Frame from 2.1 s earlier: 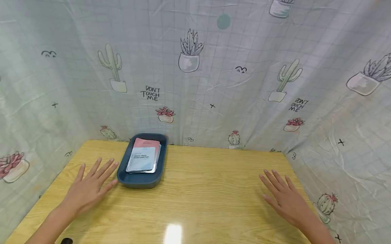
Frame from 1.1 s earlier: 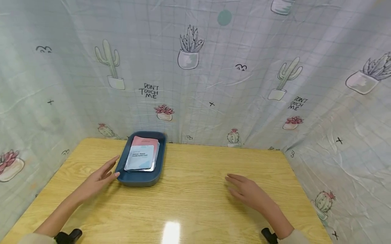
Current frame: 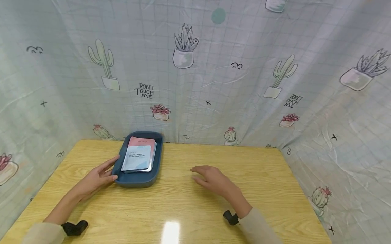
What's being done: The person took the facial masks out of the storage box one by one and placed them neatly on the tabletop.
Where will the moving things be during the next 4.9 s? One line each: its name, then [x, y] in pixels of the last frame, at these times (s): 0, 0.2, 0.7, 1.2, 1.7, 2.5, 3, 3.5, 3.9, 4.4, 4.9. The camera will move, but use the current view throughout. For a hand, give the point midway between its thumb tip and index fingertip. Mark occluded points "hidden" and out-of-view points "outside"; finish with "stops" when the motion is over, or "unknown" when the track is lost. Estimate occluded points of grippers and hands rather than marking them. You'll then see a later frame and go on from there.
right hand: [190, 175] [185, 172] [171, 166] [159, 156] [147, 150] [135, 144] [134, 149] [136, 153] [137, 154] [139, 150] [137, 143]

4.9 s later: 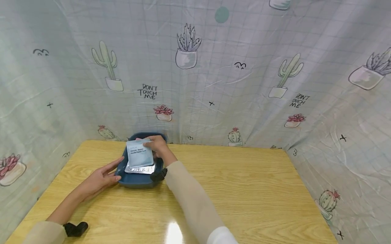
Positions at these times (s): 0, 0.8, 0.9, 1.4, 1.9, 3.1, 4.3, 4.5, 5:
small light blue mask packet: [140, 153] [140, 150] [141, 149] [154, 142] [163, 139] [185, 140] [194, 148] [195, 149] [193, 155]
right hand: [140, 143] [141, 146] [143, 146] [157, 141] [167, 138] [190, 139] [199, 148] [200, 149] [199, 155]

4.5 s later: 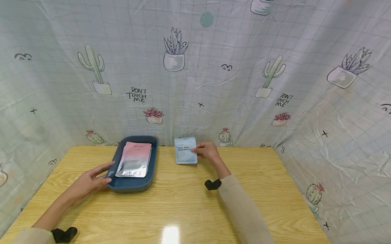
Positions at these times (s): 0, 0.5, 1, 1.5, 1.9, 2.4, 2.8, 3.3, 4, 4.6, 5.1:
small light blue mask packet: [186, 150] [184, 156] [182, 157] stops
right hand: [191, 150] [191, 156] [190, 157] [189, 158] [189, 157] [185, 149] [180, 148] [172, 148] [160, 147] [147, 144] [141, 144]

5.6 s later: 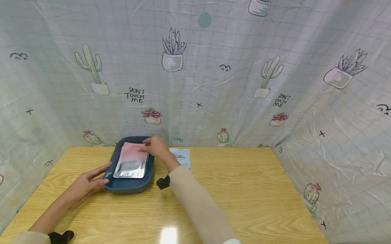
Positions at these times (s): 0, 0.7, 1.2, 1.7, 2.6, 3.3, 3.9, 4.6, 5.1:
pink and silver mask packet: [132, 160] [132, 160] [131, 161] [131, 161] [131, 161] [129, 157] [129, 155] [130, 152] [130, 151]
right hand: [139, 146] [136, 149] [134, 158] unknown

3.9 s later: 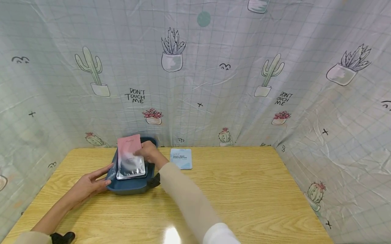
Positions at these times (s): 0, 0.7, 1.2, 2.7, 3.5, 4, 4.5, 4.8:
pink and silver mask packet: [130, 157] [131, 153] [131, 153] [163, 140] [188, 144] [199, 149] [207, 152] [209, 155]
right hand: [133, 155] [134, 151] [136, 151] [168, 140] [193, 144] [204, 148] [212, 152] [214, 154]

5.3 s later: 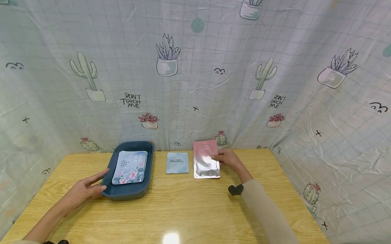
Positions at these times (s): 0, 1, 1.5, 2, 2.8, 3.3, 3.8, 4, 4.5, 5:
right hand: [210, 158] [210, 159] [210, 160] [209, 162] [200, 153] [173, 151] [150, 151] [144, 151] [135, 152] [131, 154]

